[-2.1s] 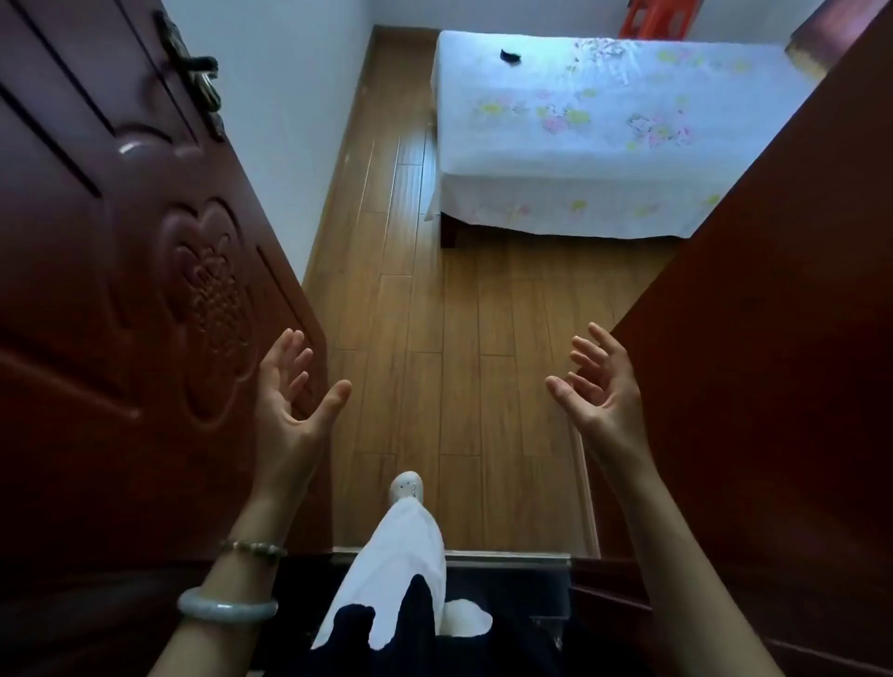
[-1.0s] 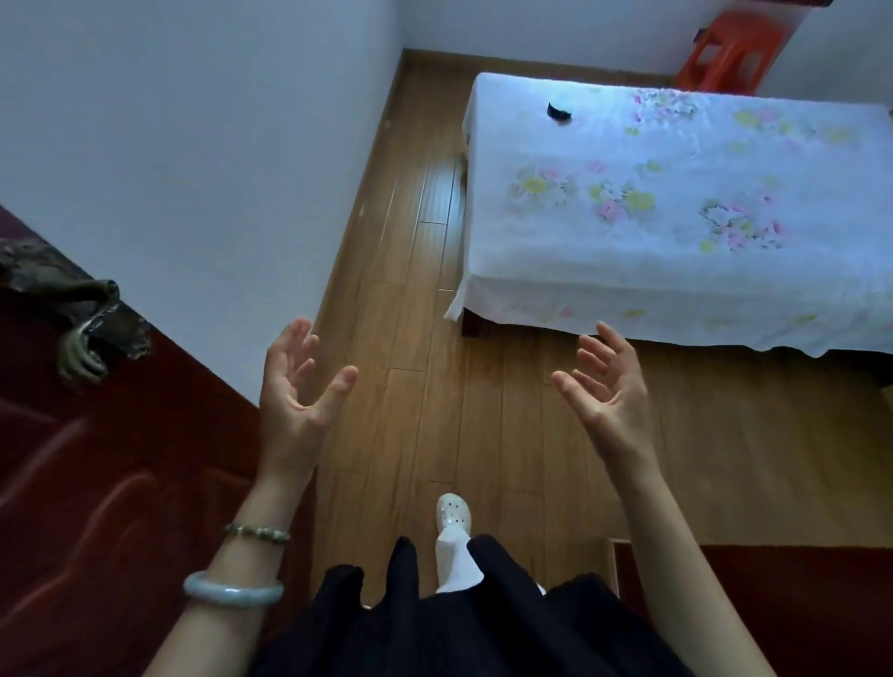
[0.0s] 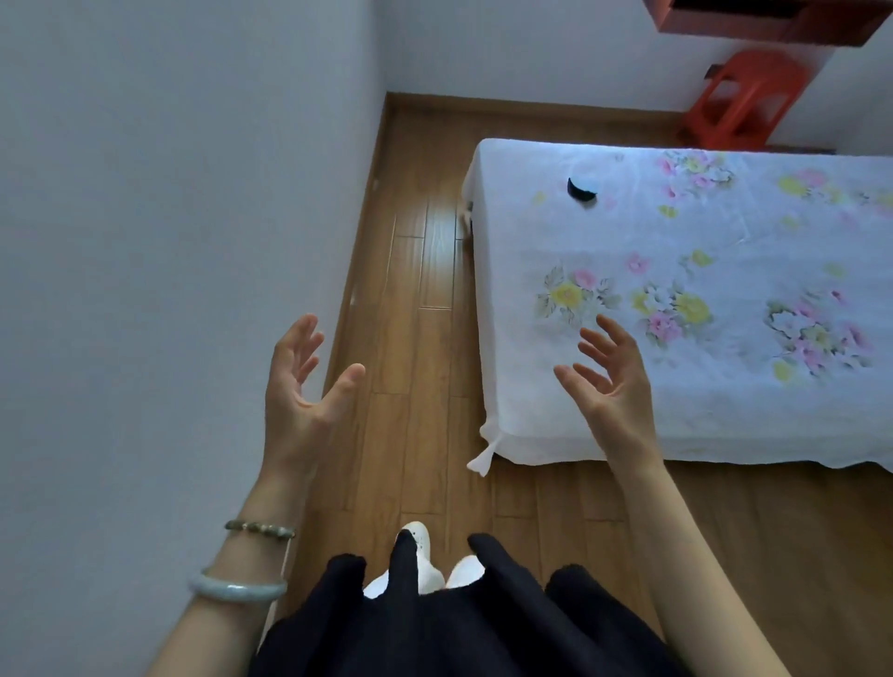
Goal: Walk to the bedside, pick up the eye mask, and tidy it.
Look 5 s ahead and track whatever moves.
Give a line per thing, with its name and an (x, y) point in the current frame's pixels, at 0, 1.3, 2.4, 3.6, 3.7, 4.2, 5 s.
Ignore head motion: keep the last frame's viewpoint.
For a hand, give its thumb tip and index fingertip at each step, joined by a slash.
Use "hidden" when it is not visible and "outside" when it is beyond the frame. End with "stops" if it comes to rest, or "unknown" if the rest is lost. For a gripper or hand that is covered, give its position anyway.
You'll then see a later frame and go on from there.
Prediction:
left hand: (362, 364)/(316, 312) (403, 38)/(385, 22) outside (582, 95)/(600, 95) (580, 116)/(598, 114) (565, 189)/(578, 188) (568, 168)/(564, 168)
right hand: (553, 368)/(592, 314) (500, 68)/(525, 47) (567, 33)/(594, 28) (594, 122)/(614, 128) (591, 139)/(610, 145) (578, 200)/(595, 205) (578, 200)/(590, 202)

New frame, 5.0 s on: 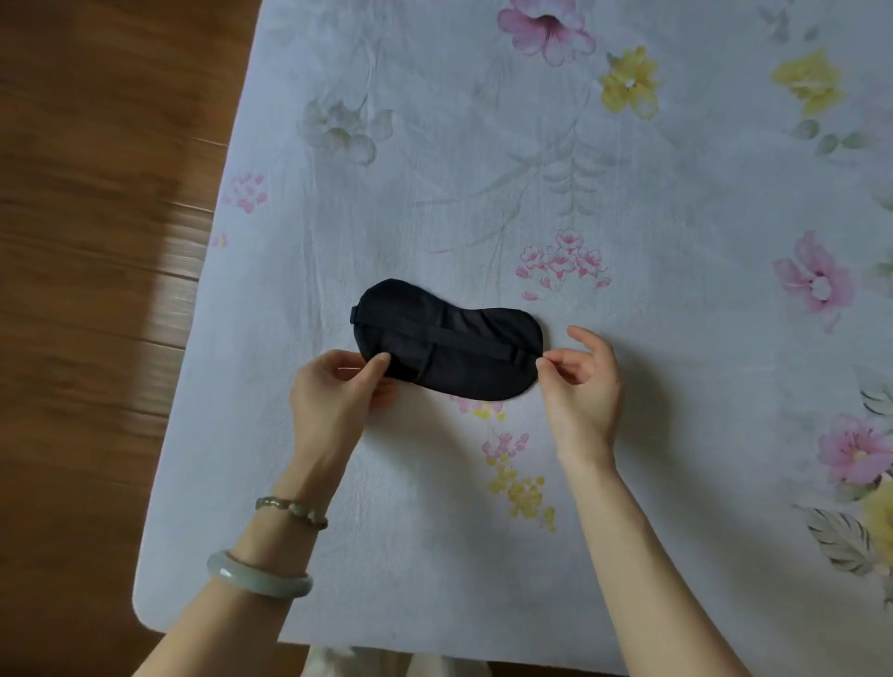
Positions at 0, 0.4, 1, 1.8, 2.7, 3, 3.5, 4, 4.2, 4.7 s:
blue and black eye mask: (446, 342) (447, 334) (447, 343) (445, 337) (489, 330) (427, 341) (433, 367) (431, 352) (428, 361) (436, 369)
left hand: (386, 350)/(380, 363) (430, 360)/(433, 308) (425, 361)/(411, 298) (496, 412)/(486, 333) (470, 323)/(494, 292) (373, 321)/(372, 308) (348, 357)/(332, 316) (420, 388)/(417, 334) (413, 392)/(405, 330) (383, 395)/(373, 333)
right hand: (545, 361)/(567, 327) (442, 375)/(452, 320) (460, 370)/(490, 318) (546, 386)/(582, 333) (501, 405)/(536, 308) (506, 381)/(515, 367) (510, 367)/(522, 333) (430, 402)/(441, 350) (436, 404)/(448, 349) (491, 415)/(503, 357)

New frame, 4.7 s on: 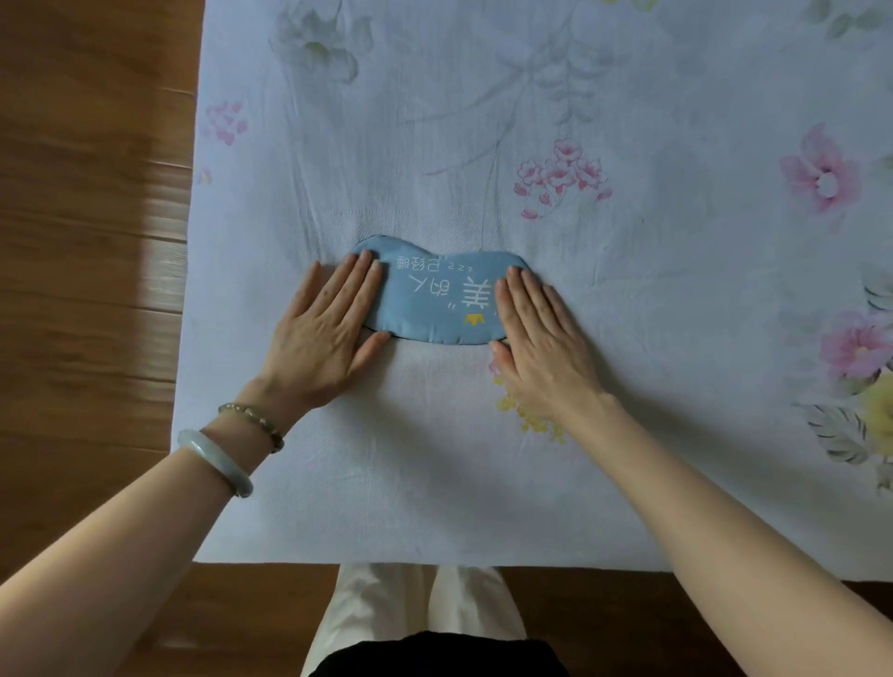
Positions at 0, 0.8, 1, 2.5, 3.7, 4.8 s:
blue and black eye mask: (440, 296) (445, 302) (444, 310) (456, 308) (453, 298) (422, 301)
left hand: (389, 324)/(372, 264) (371, 353)/(377, 341) (428, 407)/(430, 400) (371, 297)/(364, 281) (438, 373)/(413, 299) (412, 375)/(374, 301)
right hand: (497, 338)/(506, 280) (526, 260)/(527, 248) (485, 225)/(468, 216) (539, 309)/(524, 291) (495, 348)/(491, 289) (455, 303)/(461, 295)

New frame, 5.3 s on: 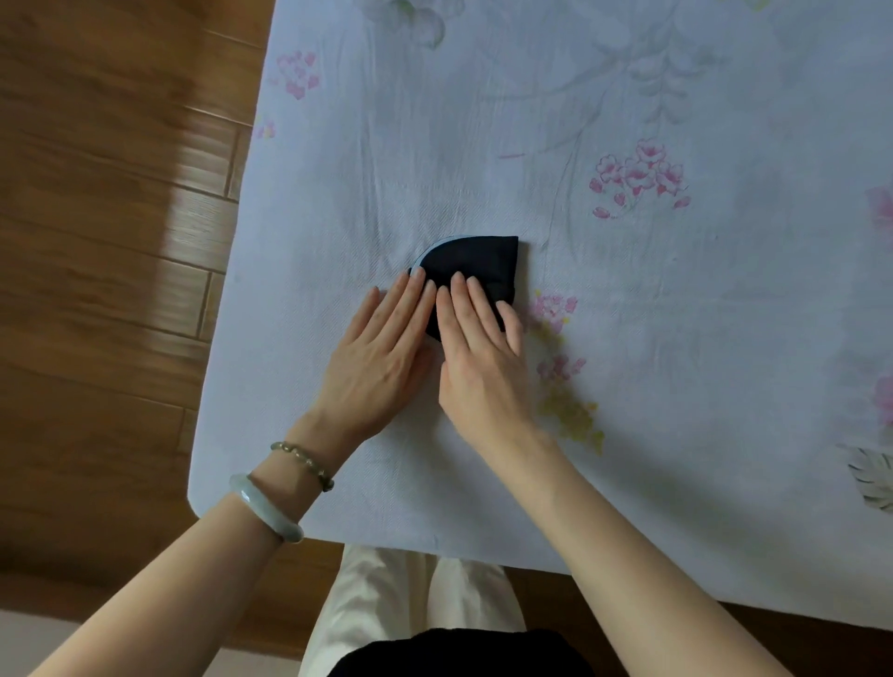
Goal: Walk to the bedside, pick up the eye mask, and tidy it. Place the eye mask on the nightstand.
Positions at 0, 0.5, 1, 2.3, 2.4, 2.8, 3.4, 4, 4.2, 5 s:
left hand: (424, 337)/(422, 285) (426, 340)/(424, 279) (442, 292)/(404, 237) unknown
right hand: (459, 347)/(447, 294) (469, 321)/(483, 266) (497, 285)/(494, 274) unknown

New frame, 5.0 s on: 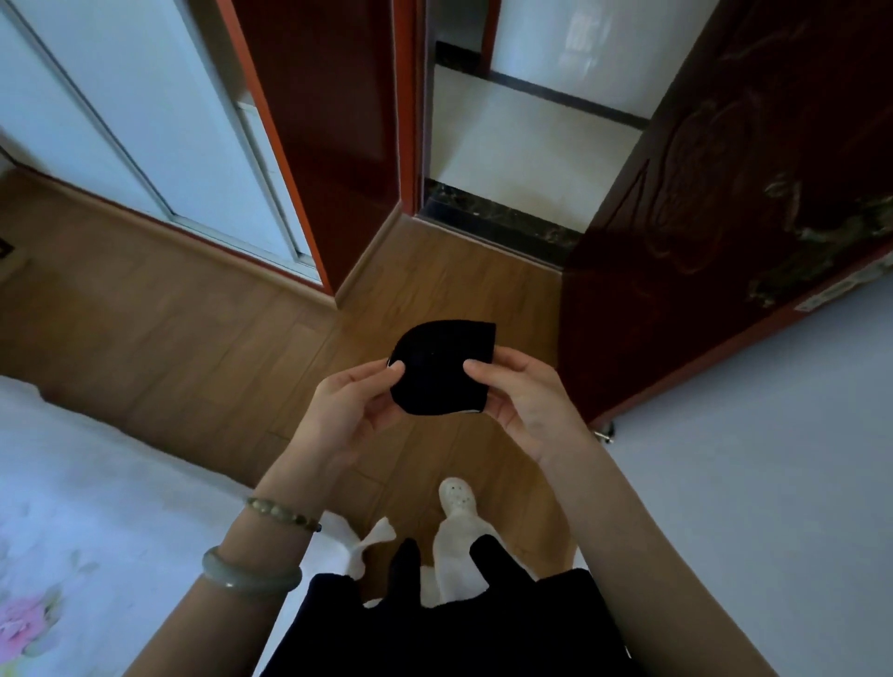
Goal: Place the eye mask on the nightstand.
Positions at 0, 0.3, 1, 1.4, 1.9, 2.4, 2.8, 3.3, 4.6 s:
blue and black eye mask: (441, 367) (404, 281) (137, 213) outside outside outside outside outside outside
left hand: (401, 367)/(413, 363) (371, 292)/(381, 287) (103, 241)/(112, 232) outside outside outside outside outside outside
right hand: (464, 368)/(465, 349) (424, 271)/(416, 261) (149, 196)/(139, 192) outside outside outside outside outside outside

